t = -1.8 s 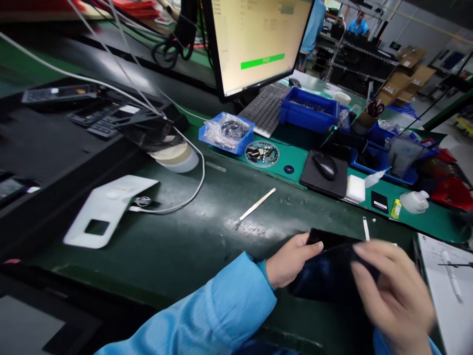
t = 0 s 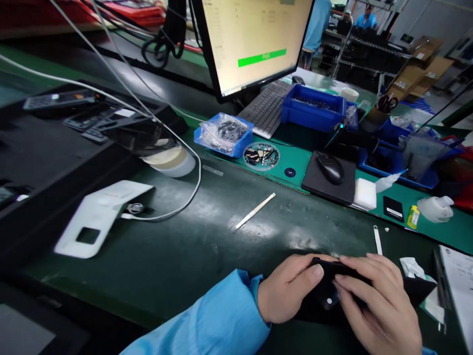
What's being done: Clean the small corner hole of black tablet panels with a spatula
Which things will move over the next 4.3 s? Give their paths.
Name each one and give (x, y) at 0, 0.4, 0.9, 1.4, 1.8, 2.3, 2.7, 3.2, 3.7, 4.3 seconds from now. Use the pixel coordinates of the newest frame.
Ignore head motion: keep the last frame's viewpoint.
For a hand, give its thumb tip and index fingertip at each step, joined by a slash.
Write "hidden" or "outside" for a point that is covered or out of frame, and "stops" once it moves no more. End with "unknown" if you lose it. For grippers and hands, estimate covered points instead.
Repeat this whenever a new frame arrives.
black tablet panel: (355, 296) (360, 304) (353, 307) (351, 303) (350, 302) (350, 303) (352, 304) (355, 305) (352, 306) (353, 322)
left hand: (327, 266)/(348, 260) (328, 255)/(341, 266) (326, 255)/(337, 263) (326, 256)/(337, 261) (326, 255)/(337, 260) (325, 256)/(337, 259) (327, 259)/(338, 263) (328, 261)/(338, 265) (328, 261)/(328, 259) (333, 270)/(334, 267)
right hand: (346, 282)/(336, 281) (341, 275)/(335, 269) (336, 271)/(332, 263) (335, 270)/(332, 261) (336, 269)/(332, 260) (335, 269)/(332, 260) (336, 270)/(333, 261) (337, 272)/(333, 262) (337, 271)/(335, 261) (389, 240)/(394, 244)

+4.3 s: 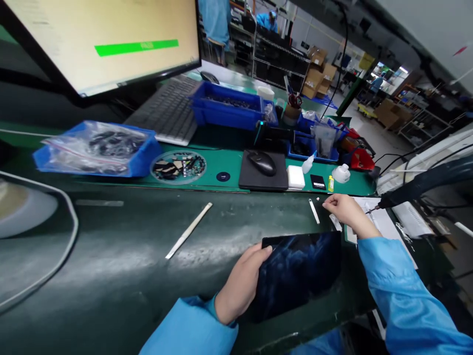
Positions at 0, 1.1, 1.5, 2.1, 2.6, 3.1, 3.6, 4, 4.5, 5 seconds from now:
black tablet panel: (298, 273) (285, 267) (285, 266) (289, 268) (287, 271) (289, 269) stops
flat metal spatula: (314, 211) (303, 216) (303, 219) (304, 219) (297, 223) (303, 223) (303, 222) (303, 222) (306, 222) (307, 229)
left hand: (276, 245)/(279, 243) (273, 245)/(284, 244) (275, 246)/(286, 245) (275, 247)/(286, 244) (275, 249)/(284, 227) stops
right hand: (320, 205)/(324, 206) (300, 214)/(301, 216) (295, 218)/(297, 213) (298, 218)/(298, 212) (292, 226)/(291, 229) (298, 223)/(297, 228) (299, 222)/(296, 227) (299, 222)/(297, 226) (296, 222)/(293, 220) (290, 233)/(287, 228)

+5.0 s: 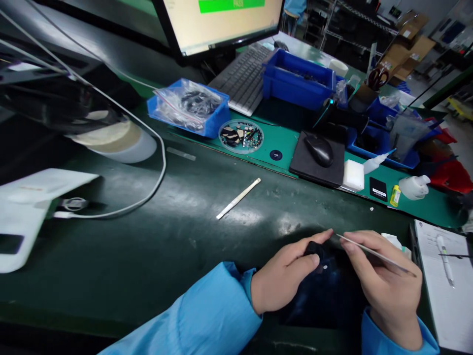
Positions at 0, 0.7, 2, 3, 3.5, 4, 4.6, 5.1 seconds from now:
black tablet panel: (334, 286) (334, 293) (331, 299) (323, 302) (323, 301) (325, 303) stops
flat metal spatula: (375, 253) (365, 276) (372, 291) (354, 300) (355, 299) (356, 296) (351, 290) (352, 290)
left hand: (320, 257)/(332, 232) (324, 270)/(338, 235) (322, 273)/(340, 241) (324, 277)/(342, 242) (325, 277)/(343, 243) (323, 276)/(341, 242) (328, 273)/(346, 239) (326, 275)/(341, 238)
right hand: (343, 246)/(343, 239) (336, 263)/(335, 260) (338, 272)/(337, 270) (331, 275)/(325, 275) (331, 276)/(325, 276) (330, 275)/(324, 270) (327, 267)/(321, 263) (327, 267)/(323, 265)

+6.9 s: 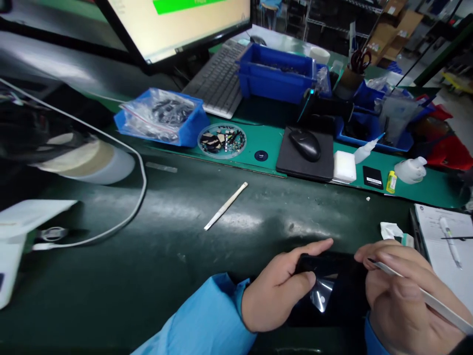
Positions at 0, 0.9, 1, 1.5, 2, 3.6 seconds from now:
black tablet panel: (336, 290) (332, 294) (335, 296) (331, 293) (328, 281) hidden
flat metal spatula: hidden hidden (412, 257) (422, 294) (381, 255) (381, 255)
white pen: (450, 242) (450, 242) (450, 242) (450, 242) (439, 238) hidden
left hand: (315, 276)/(331, 242) (316, 262)/(320, 232) (320, 259)/(320, 232) (311, 243)/(311, 230) (316, 253)/(308, 226) unknown

